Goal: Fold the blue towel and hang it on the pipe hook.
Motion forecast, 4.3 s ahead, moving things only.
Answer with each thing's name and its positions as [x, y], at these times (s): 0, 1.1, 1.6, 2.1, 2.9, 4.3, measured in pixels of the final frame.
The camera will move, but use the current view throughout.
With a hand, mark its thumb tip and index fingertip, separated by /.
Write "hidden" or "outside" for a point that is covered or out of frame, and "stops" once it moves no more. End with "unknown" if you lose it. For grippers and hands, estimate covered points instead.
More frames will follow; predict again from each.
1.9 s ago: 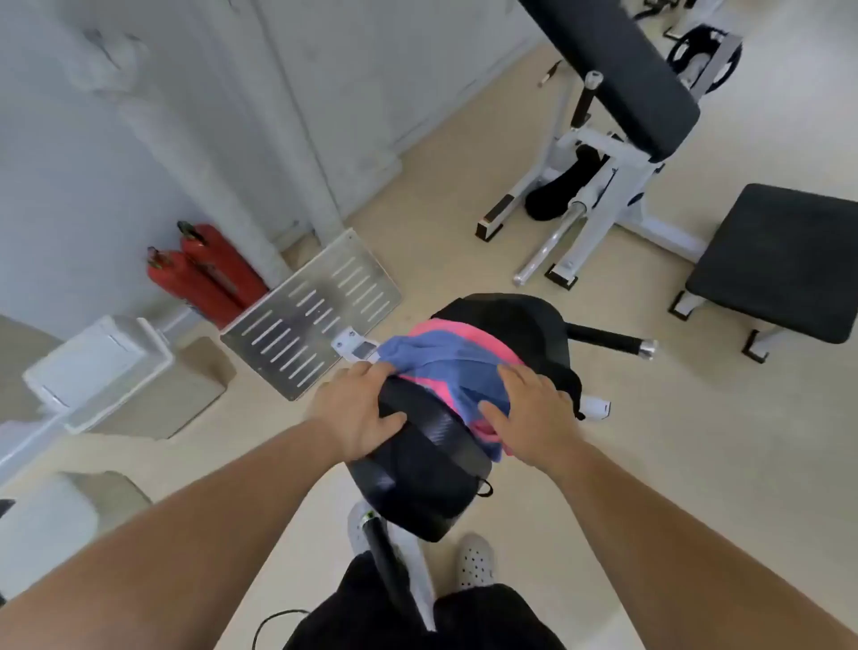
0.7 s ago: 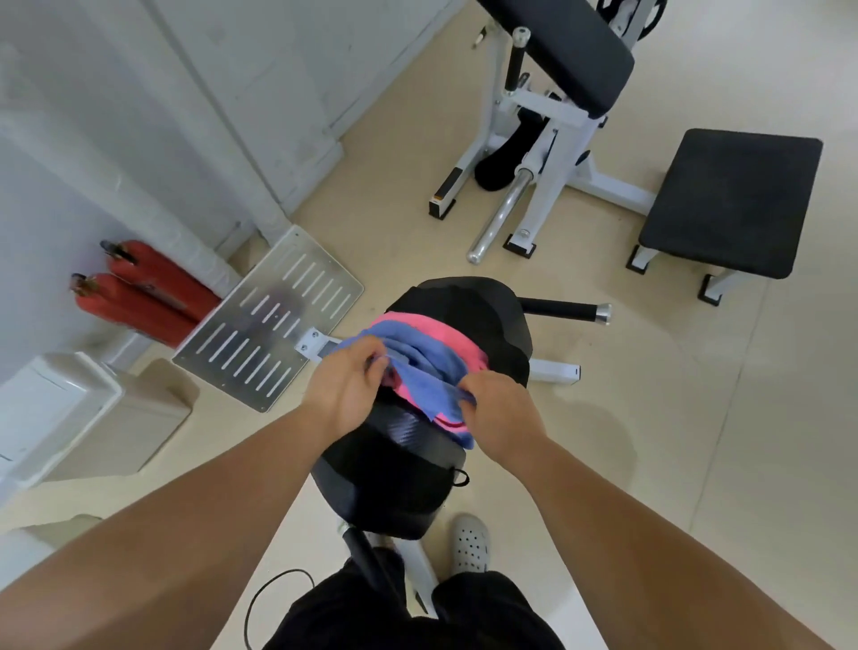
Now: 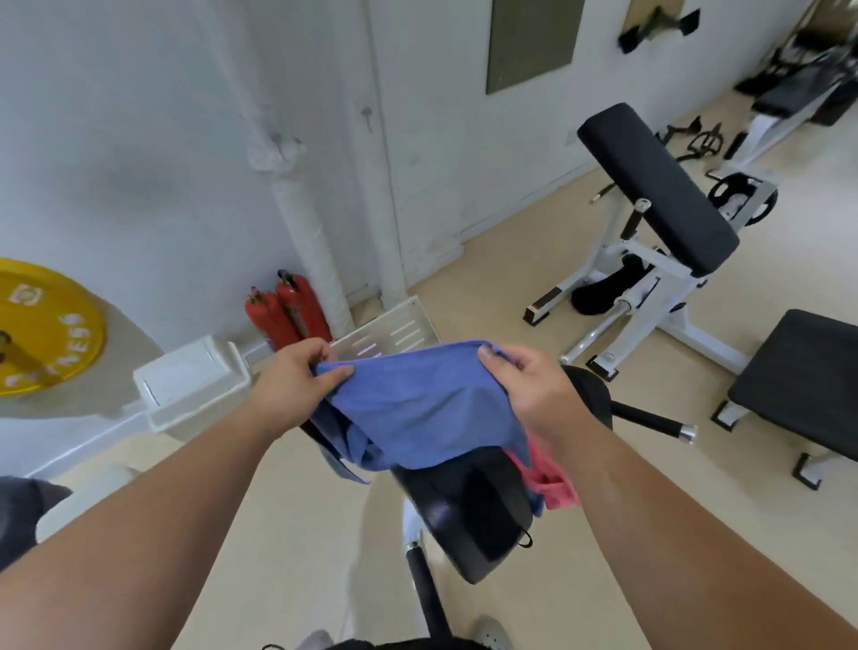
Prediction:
blue towel: [418, 405] [25, 476] [148, 321] [203, 217] [178, 182] [240, 147]
left hand: [348, 366]/[329, 374] [33, 402]/[35, 421] [106, 331]/[103, 334] [157, 203]/[164, 208] [184, 161]/[191, 166] [205, 101]/[208, 120]
right hand: [475, 346]/[494, 385] [82, 391]/[70, 374] [181, 239]/[178, 250] [241, 180]/[244, 171] [191, 163]/[190, 162] [260, 153]/[271, 151]

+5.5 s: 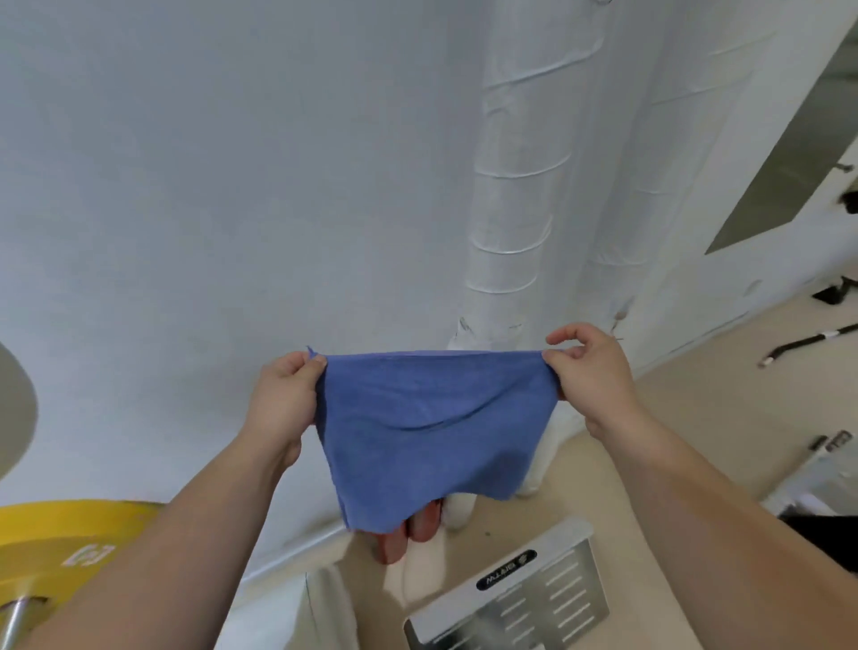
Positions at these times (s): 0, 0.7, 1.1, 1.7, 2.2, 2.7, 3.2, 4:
blue towel: [429, 429] [361, 504] [340, 536] [329, 422] [361, 444] [361, 380] [353, 425] [342, 421]
left hand: [322, 355]/[333, 374] [357, 425]/[360, 458] [334, 442]/[349, 454] [269, 419]/[291, 344] [341, 385]/[363, 381] [335, 327]/[378, 308] [248, 399]/[276, 351] [331, 445]/[353, 405]
right hand: [551, 357]/[546, 342] [368, 447]/[367, 443] [345, 448]/[355, 445] [373, 372]/[380, 350] [418, 367]/[392, 377] [377, 430]/[369, 400] [443, 435]/[431, 426] [358, 393]/[355, 378]

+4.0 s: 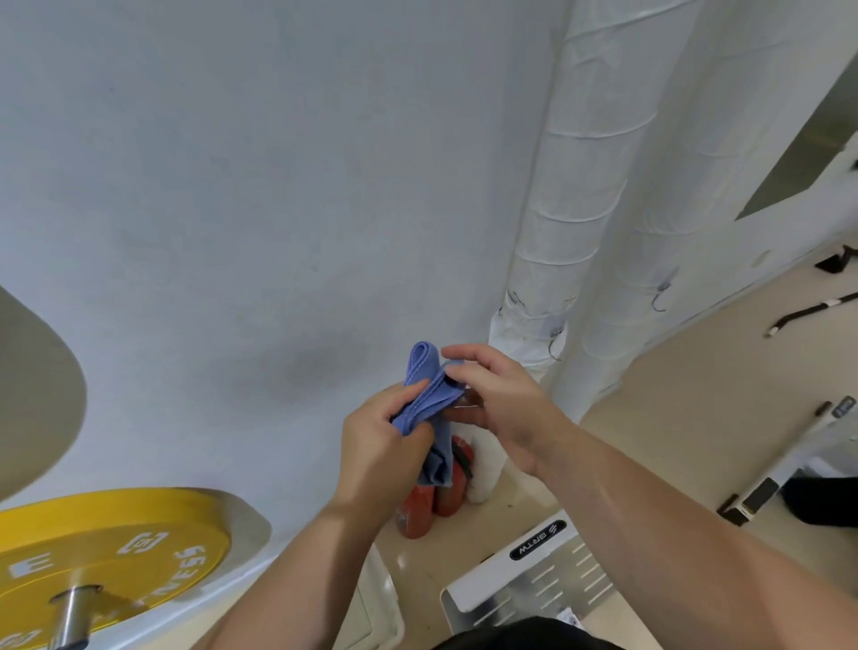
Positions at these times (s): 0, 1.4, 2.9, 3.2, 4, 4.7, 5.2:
blue towel: [432, 399] [539, 315] hidden hidden hidden hidden hidden
left hand: [418, 424]/[449, 383] [509, 356]/[507, 277] unknown
right hand: [446, 369]/[439, 355] [563, 363]/[568, 262] unknown

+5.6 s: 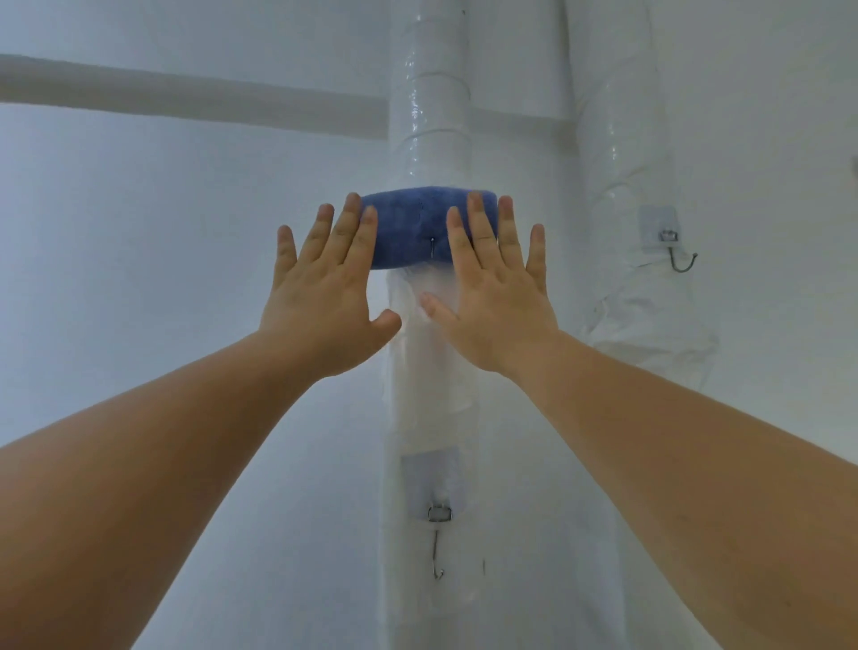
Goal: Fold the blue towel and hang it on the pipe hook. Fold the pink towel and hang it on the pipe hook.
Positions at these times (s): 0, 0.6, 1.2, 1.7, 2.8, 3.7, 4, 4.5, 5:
left hand: [396, 300]/[361, 200] [254, 518]/[273, 416] outside unknown
right hand: [424, 286]/[461, 208] [276, 542]/[307, 445] outside unknown

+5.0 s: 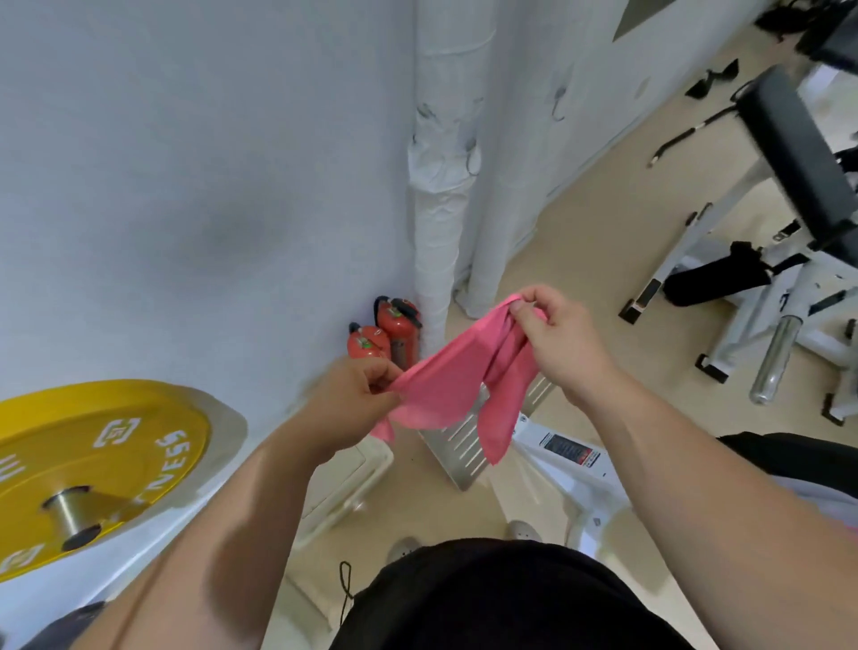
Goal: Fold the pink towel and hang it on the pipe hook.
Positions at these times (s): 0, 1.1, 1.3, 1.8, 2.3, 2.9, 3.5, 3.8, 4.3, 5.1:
pink towel: [459, 375] [695, 252] [713, 251] [765, 254] [692, 247] [631, 238] [649, 246] [700, 228] [733, 241] [746, 191]
left hand: [396, 397]/[410, 393] [578, 264]/[596, 260] [589, 263]/[608, 259] [640, 263]/[645, 269] [547, 226]/[571, 226] [449, 238]/[464, 236] [484, 262]/[503, 262] [558, 241]/[581, 249] [609, 228]/[617, 244] [608, 237]/[611, 165]
right hand: [515, 302]/[506, 313] [596, 264]/[601, 256] [615, 266]/[616, 261] [626, 263]/[638, 252] [612, 270]/[612, 261] [619, 232]/[624, 242] [635, 218]/[634, 217] [617, 227]/[627, 217] [614, 239]/[623, 222] [653, 189]/[671, 173]

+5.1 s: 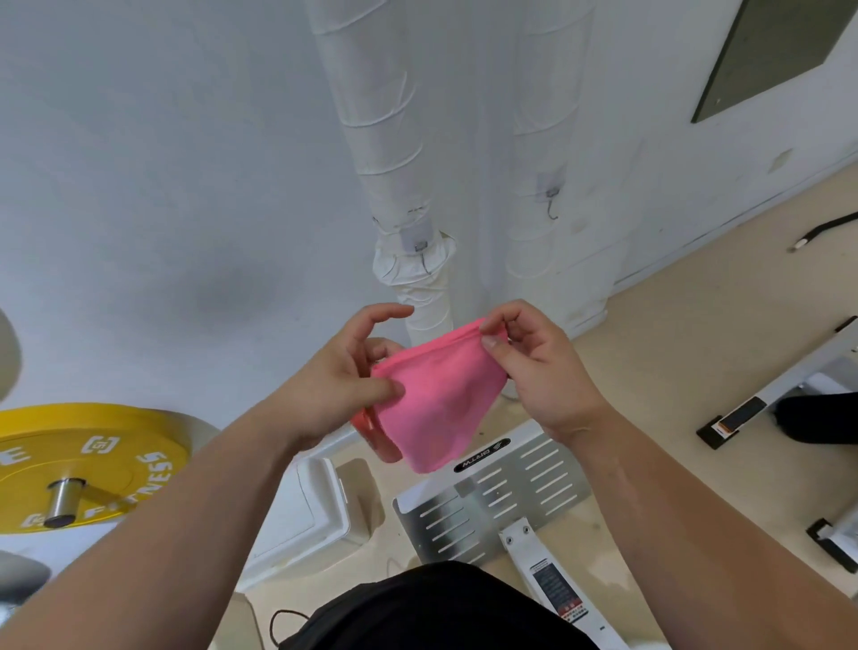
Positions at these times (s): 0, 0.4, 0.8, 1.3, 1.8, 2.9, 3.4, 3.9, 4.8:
pink towel: [437, 394] [458, 439] [423, 377] [423, 401] [363, 380] [272, 268] [522, 94] outside outside
left hand: [401, 390]/[414, 314] [420, 362]/[461, 367] [367, 335]/[415, 304] [313, 392]/[336, 347] [341, 378]/[349, 333] [246, 272]/[233, 197] [447, 64]/[448, 49] outside outside
right hand: [486, 340]/[483, 331] [482, 353]/[481, 354] [474, 445]/[457, 414] [528, 409]/[516, 404] [377, 363]/[366, 334] [301, 206]/[279, 174] [559, 46]/[534, 26] outside outside

